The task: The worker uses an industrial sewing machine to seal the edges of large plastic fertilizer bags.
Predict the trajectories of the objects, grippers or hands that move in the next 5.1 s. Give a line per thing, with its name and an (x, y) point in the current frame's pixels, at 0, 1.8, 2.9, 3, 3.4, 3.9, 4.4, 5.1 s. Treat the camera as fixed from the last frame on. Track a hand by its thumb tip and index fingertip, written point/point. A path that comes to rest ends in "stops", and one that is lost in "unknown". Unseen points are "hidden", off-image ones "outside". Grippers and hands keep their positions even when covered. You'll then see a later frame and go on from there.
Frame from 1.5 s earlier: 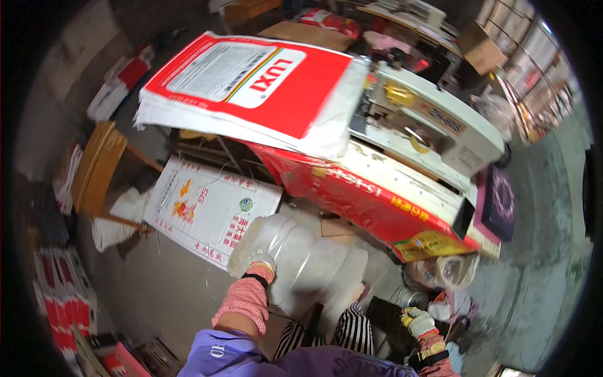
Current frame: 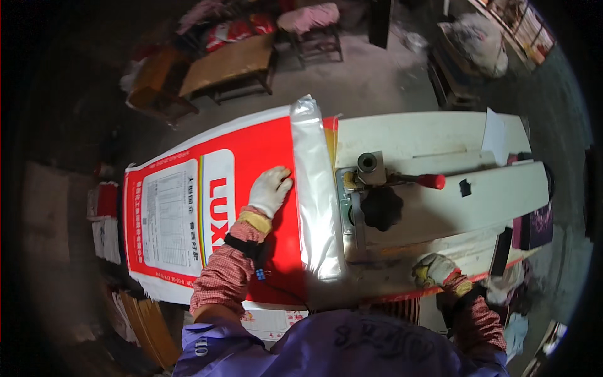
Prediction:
red and white LUXI fertilizer bag: (226, 207) (223, 207) (212, 216) (212, 214) (223, 232) (229, 236) (229, 221) (256, 234)
left hand: (292, 182)/(288, 171) (231, 237)/(234, 242) (269, 326)/(270, 322) (269, 329)/(271, 326) (274, 259)/(275, 252) (272, 169)/(263, 158) (249, 97)/(244, 86) (261, 128)/(244, 112)
right hand: (419, 283)/(414, 274) (313, 257)/(323, 249) (273, 209)/(271, 202) (283, 192)/(280, 185) (256, 226)/(252, 210) (246, 265)/(235, 244) (293, 309)/(290, 303) (349, 290)/(357, 276)

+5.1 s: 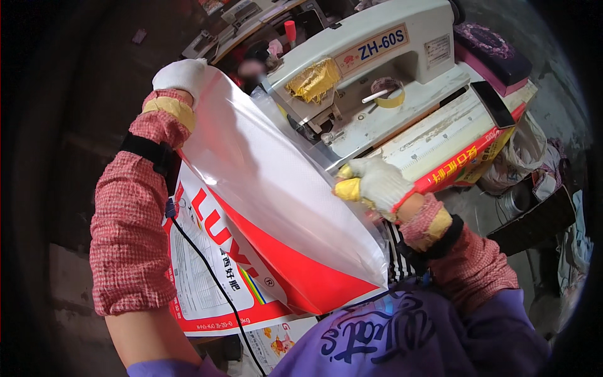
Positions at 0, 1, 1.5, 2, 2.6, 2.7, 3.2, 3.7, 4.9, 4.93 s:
red and white LUXI fertilizer bag: (259, 221) (272, 229) (268, 232) (279, 239) (289, 235) (289, 241) (293, 237) (275, 199) (269, 200) (260, 205)
left hand: (201, 65)/(195, 70) (215, 67)/(209, 67) (208, 65)/(202, 67) (253, 111)/(253, 106) (295, 127)/(300, 122) (300, 128)/(306, 123) (297, 138)/(299, 136) (262, 108)/(265, 102) (289, 211)/(307, 189) (289, 214)/(298, 188)
right hand: (337, 192)/(346, 183) (363, 188)/(362, 178) (328, 211)/(334, 203) (302, 246)/(298, 233) (391, 241)/(385, 227) (392, 243)/(386, 229) (401, 255)/(391, 234) (315, 159)/(321, 157) (325, 169)/(320, 161) (325, 169)/(323, 162)

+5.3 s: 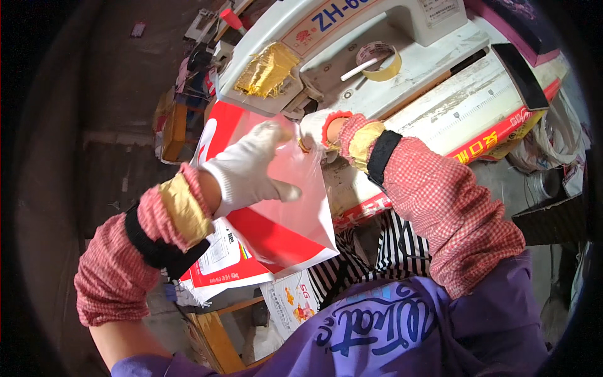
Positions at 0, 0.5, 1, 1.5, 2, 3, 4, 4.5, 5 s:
red and white LUXI fertilizer bag: (259, 207) (262, 202) (241, 198) (247, 202) (244, 221) (233, 195) (234, 175) (247, 203) (228, 164)
left hand: (293, 187)/(290, 136) (310, 212)/(308, 199) (240, 296)/(217, 275) (326, 309)/(327, 305) (323, 314)/(325, 308) (308, 269)/(310, 260) (245, 231)/(222, 219) (296, 314)/(299, 303) (308, 243)/(334, 244)
right hand: (317, 151)/(312, 138) (311, 153)/(311, 142) (310, 149)/(314, 151) (343, 282)/(332, 265) (329, 174)/(329, 153) (308, 158)/(312, 153) (303, 171)/(308, 170) (295, 183)/(300, 181) (298, 155)/(304, 154)

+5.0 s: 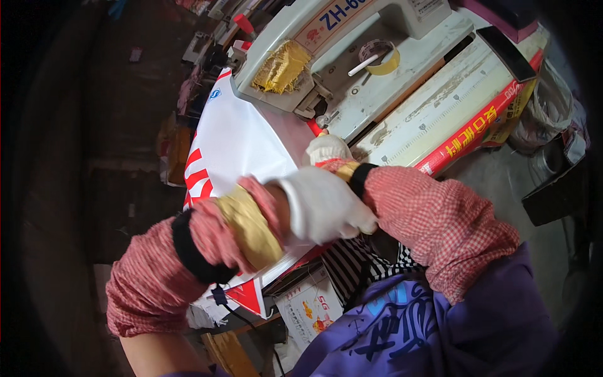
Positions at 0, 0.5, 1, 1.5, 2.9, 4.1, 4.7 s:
red and white LUXI fertilizer bag: (245, 165) (244, 180) (236, 167) (214, 194) (267, 243) (266, 224) (275, 216)
left hand: (335, 231)/(362, 229) (327, 278)/(323, 278) (308, 147)/(304, 145) (201, 227)/(202, 213) (260, 324)/(259, 319) (261, 316)/(260, 311) (234, 333)/(231, 332)
right hand: (311, 157)/(317, 155) (325, 149)/(329, 152) (313, 134)/(309, 141) (297, 158)/(284, 138) (257, 159)/(249, 159) (308, 182)/(305, 174) (353, 115)/(345, 111)

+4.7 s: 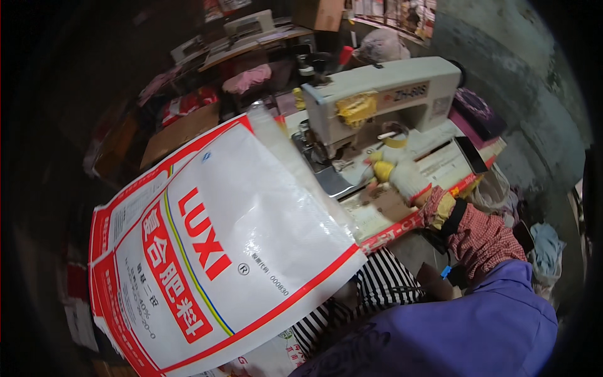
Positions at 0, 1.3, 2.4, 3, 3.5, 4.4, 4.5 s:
red and white LUXI fertilizer bag: (217, 250) (237, 247) (236, 255) (252, 236) (251, 244) (193, 281) (197, 286)
white pen: (387, 135) (333, 210) (324, 227) (405, 134) (409, 140) (408, 168) (408, 168)
left hand: (154, 375)/(147, 373) (310, 258)/(292, 237) (313, 258)/(300, 237) (294, 293)/(281, 270) (215, 322)/(207, 310) outside/(212, 366) outside/(223, 365)
right hand: (375, 168)/(366, 163) (317, 215)/(315, 209) (318, 238)/(320, 230) (406, 138)/(404, 130) (418, 126)/(412, 121) (321, 278)/(305, 284) (315, 257)/(300, 267)

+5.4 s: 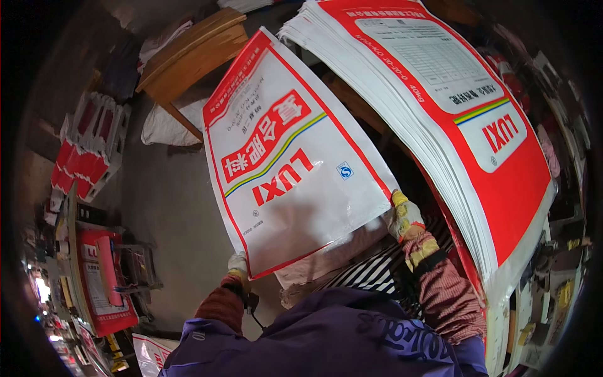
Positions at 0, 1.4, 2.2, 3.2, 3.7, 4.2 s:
red and white LUXI fertilizer bag: (287, 160) (304, 169) (299, 179) (538, 323) stops
red and white LUXI fertilizer bag: (457, 108) (457, 108) (457, 108) (478, 131) stops
left hand: (242, 252)/(244, 255) (254, 211)/(257, 209) (274, 235)/(270, 238) (502, 252)/(507, 240) (514, 234)/(510, 231) (544, 198)/(542, 198)
right hand: (399, 190)/(391, 196) (426, 279)/(420, 268) (441, 284)/(439, 274) (505, 284)/(506, 275) (528, 246)/(523, 244) (513, 245)/(517, 241)

